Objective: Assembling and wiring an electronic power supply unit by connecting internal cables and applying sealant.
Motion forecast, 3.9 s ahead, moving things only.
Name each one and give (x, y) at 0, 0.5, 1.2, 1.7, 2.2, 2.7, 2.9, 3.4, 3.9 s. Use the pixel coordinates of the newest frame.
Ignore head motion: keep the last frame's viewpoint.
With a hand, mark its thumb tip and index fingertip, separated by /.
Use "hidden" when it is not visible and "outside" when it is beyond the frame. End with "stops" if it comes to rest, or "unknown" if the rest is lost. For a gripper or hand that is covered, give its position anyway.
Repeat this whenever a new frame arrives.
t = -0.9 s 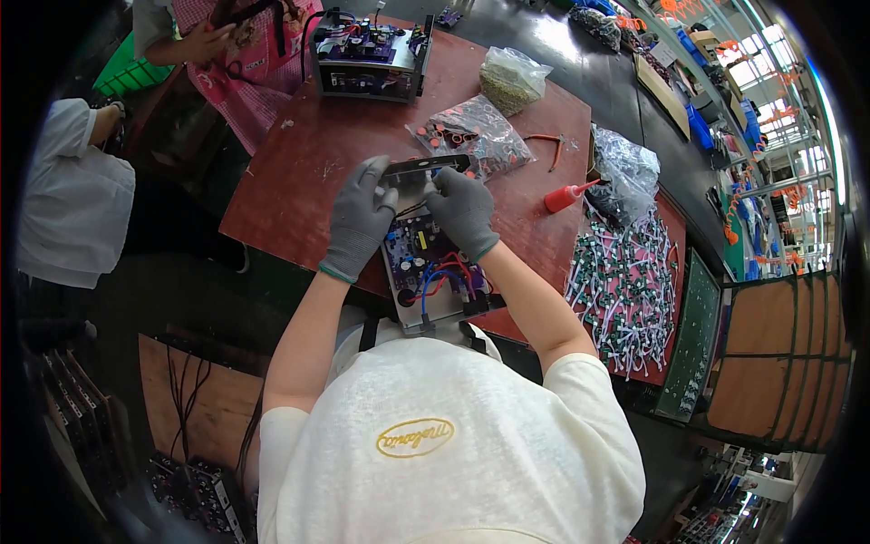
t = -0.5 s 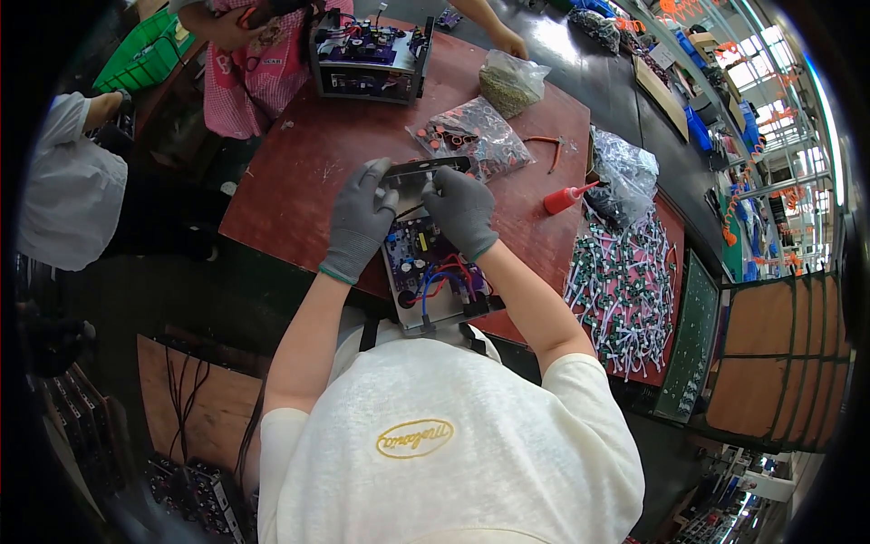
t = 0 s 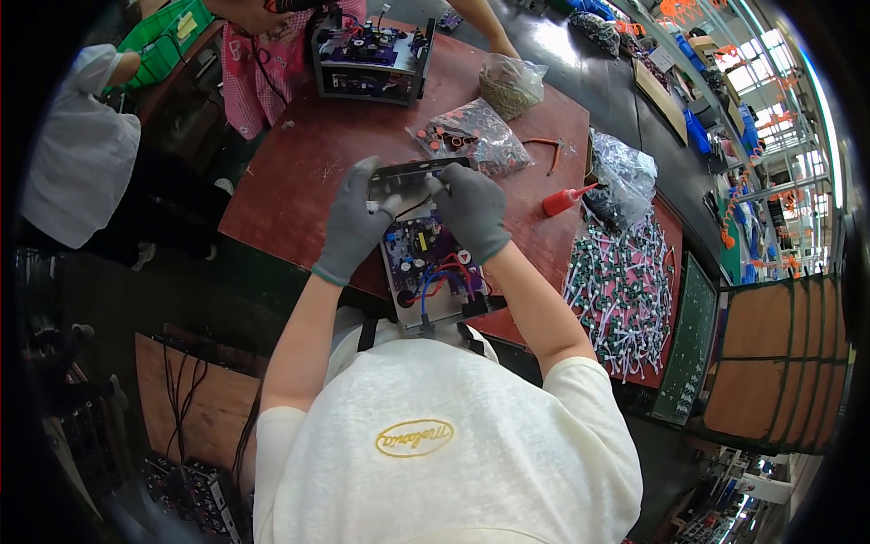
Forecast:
thin black internal cable: (412, 208) (392, 211) (401, 206) hidden hidden hidden (415, 205) (419, 208) (432, 206)
left hand: (388, 197)/(379, 165) (342, 204)/(352, 187) (358, 196)/(350, 172) (378, 202)/(373, 168) (380, 203)/(376, 169) (379, 203)/(374, 172) (375, 206)/(368, 188) (416, 216)/(405, 215) (429, 218)/(414, 223)
right hand: (433, 185)/(442, 183) (385, 215)/(385, 200) (391, 213)/(400, 209) (399, 209)/(411, 207) (399, 207)/(410, 206) (403, 197)/(416, 196) (451, 185)/(461, 186) (449, 200)/(455, 205) (455, 214)/(460, 219)

